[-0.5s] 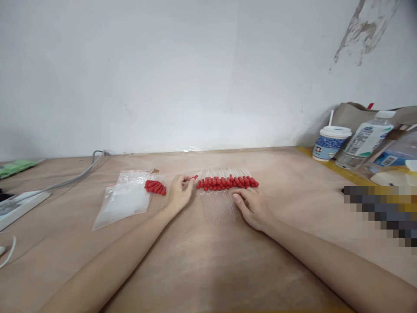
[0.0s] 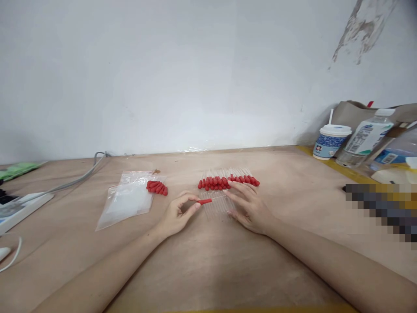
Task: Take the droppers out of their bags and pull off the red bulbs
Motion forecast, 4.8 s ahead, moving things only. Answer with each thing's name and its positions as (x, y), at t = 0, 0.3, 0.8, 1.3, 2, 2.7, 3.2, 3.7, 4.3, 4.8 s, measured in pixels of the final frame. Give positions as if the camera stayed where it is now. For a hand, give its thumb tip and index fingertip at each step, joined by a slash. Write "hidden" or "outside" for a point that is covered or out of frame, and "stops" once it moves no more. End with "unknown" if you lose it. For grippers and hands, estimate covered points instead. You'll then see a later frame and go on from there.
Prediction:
glass dropper with red bulb: (216, 199) (221, 208) (223, 212) (222, 216) (223, 221) (222, 222) (197, 200) (162, 178) (163, 184) hidden
left hand: (198, 205)/(200, 202) (204, 210)/(208, 207) (216, 216)/(222, 207) (215, 218)/(224, 209) (214, 225)/(221, 222) (212, 227)/(219, 223) (192, 207)/(198, 204) (161, 184)/(160, 175) (167, 188)/(166, 189) (186, 192)/(186, 190)
right hand: (231, 210)/(225, 192) (228, 212)/(222, 201) (226, 215)/(220, 208) (225, 217)/(219, 213) (227, 224)/(222, 222) (229, 225)/(223, 219) (243, 203)/(235, 197) (238, 200)/(235, 199) (228, 211)/(230, 201) (229, 209)/(231, 200)

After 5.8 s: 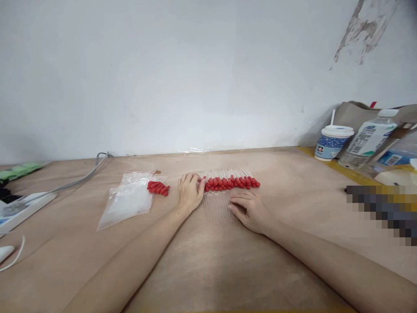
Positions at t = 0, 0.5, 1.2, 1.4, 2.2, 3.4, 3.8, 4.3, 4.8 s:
glass dropper with red bulb: (202, 179) (210, 190) (221, 211) (222, 213) (224, 217) (223, 222) (177, 179) (163, 178) (159, 179)
left hand: (204, 180)/(202, 183) (195, 202)/(196, 202) (211, 215)/(218, 202) (216, 216)/(222, 210) (216, 219)/(222, 216) (213, 223)/(216, 224) (175, 182)/(177, 181) (165, 180)/(161, 177) (164, 180)/(162, 184)
right hand: (231, 206)/(228, 203) (237, 200)/(236, 183) (228, 213)/(223, 211) (226, 216)/(221, 212) (226, 220)/(223, 220) (233, 224)/(226, 222) (243, 196)/(238, 193) (235, 204)/(235, 202) (231, 211)/(233, 203)

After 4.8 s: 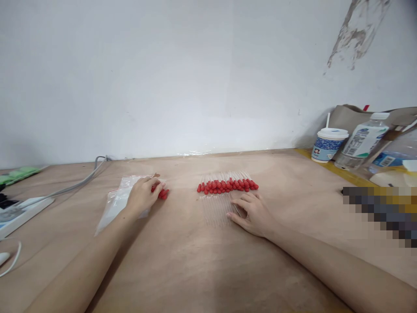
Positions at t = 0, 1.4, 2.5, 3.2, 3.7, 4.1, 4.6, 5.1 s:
glass dropper with red bulb: hidden (214, 205) (221, 216) (205, 207) (160, 179) (157, 184) hidden hidden
glass dropper with red bulb: hidden (182, 169) (182, 169) (182, 169) (182, 169) (182, 169) (187, 181) (169, 188)
left hand: (163, 184)/(161, 188) (198, 208)/(200, 205) (216, 220)/(223, 211) (201, 214)/(207, 211) (159, 183)/(160, 177) (162, 182)/(158, 182) (186, 183)/(189, 180) (175, 189)/(172, 189)
right hand: (230, 214)/(232, 206) (234, 211)/(231, 190) (223, 219)/(217, 216) (239, 210)/(231, 207) (243, 200)/(240, 199) (237, 204)/(237, 204) (233, 209)/(235, 206) (233, 208)/(236, 207)

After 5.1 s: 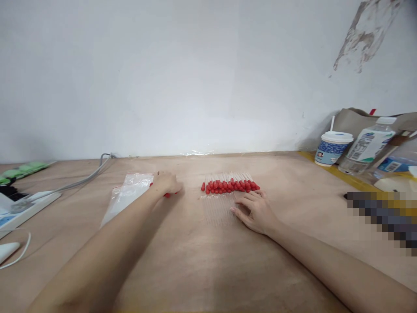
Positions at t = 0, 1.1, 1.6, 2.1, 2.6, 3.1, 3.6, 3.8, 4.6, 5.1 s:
glass dropper with red bulb: (204, 182) (201, 179) (214, 211) (220, 215) (220, 219) (220, 223) (221, 225) (221, 226) (172, 185) (179, 185)
left hand: (177, 187)/(174, 188) (199, 181)/(197, 187) (200, 215)/(200, 216) (213, 222)/(218, 208) (215, 222)/(220, 217) (213, 224)/(218, 224) (214, 227)/(219, 228) (209, 225)/(216, 227) (173, 189)/(173, 188) (178, 192)/(174, 191)
right hand: (234, 208)/(237, 207) (239, 202)/(238, 202) (230, 216)/(224, 197) (225, 217)/(218, 216) (225, 222)/(216, 218) (225, 227)/(219, 221) (228, 229)/(221, 223) (234, 227)/(225, 222) (251, 200)/(248, 200) (238, 210)/(238, 208)

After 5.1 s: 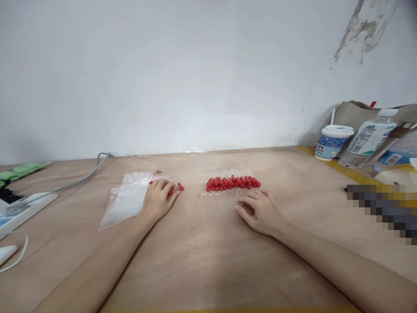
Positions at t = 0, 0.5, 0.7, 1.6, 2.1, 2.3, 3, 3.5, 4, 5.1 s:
glass dropper with red bulb: (179, 183) (184, 178) (190, 175) (174, 183) (175, 184) (175, 184) (175, 184) (175, 184) (175, 184) hidden
glass dropper with red bulb: hidden hidden hidden (209, 180) (209, 180) (208, 180) (202, 186) (222, 210) (223, 218) (187, 189)
left hand: (177, 190)/(174, 189) (183, 184)/(188, 177) (188, 178)/(197, 173) (175, 184)/(177, 184) (214, 183)/(208, 183) (213, 180)/(209, 184) (193, 197)/(192, 197) (205, 215)/(208, 211) (216, 222)/(222, 214) (184, 191)/(188, 188)
right hand: (240, 206)/(239, 204) (238, 208)/(237, 207) (238, 208)/(237, 207) (238, 207)/(237, 206) (239, 205)/(237, 202) (239, 204)/(237, 202) (240, 201)/(236, 195) (232, 214)/(226, 202) (224, 222)/(219, 216) (246, 195)/(239, 192)

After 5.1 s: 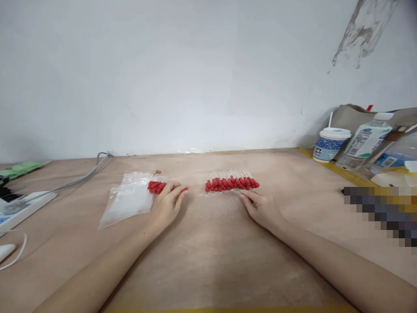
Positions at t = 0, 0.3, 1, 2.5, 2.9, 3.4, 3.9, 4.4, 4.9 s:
glass dropper with red bulb: (187, 189) (171, 176) (174, 184) hidden hidden hidden hidden hidden hidden
glass dropper with red bulb: hidden hidden hidden (207, 178) (207, 183) (218, 201) (221, 205) (224, 209) (224, 218)
left hand: (184, 191)/(187, 188) (168, 181)/(169, 173) (175, 192)/(172, 189) (203, 180)/(202, 184) (198, 194)/(195, 194) (202, 207)/(202, 203) (203, 210)/(205, 207) (207, 215)/(211, 209) (219, 220)/(222, 216)
right hand: (245, 196)/(238, 193) (245, 199)/(240, 197) (234, 208)/(236, 202) (236, 205)/(235, 200) (237, 203)/(236, 191) (250, 185)/(241, 187) (247, 187)/(238, 188) (231, 212)/(225, 210) (227, 220)/(224, 219)

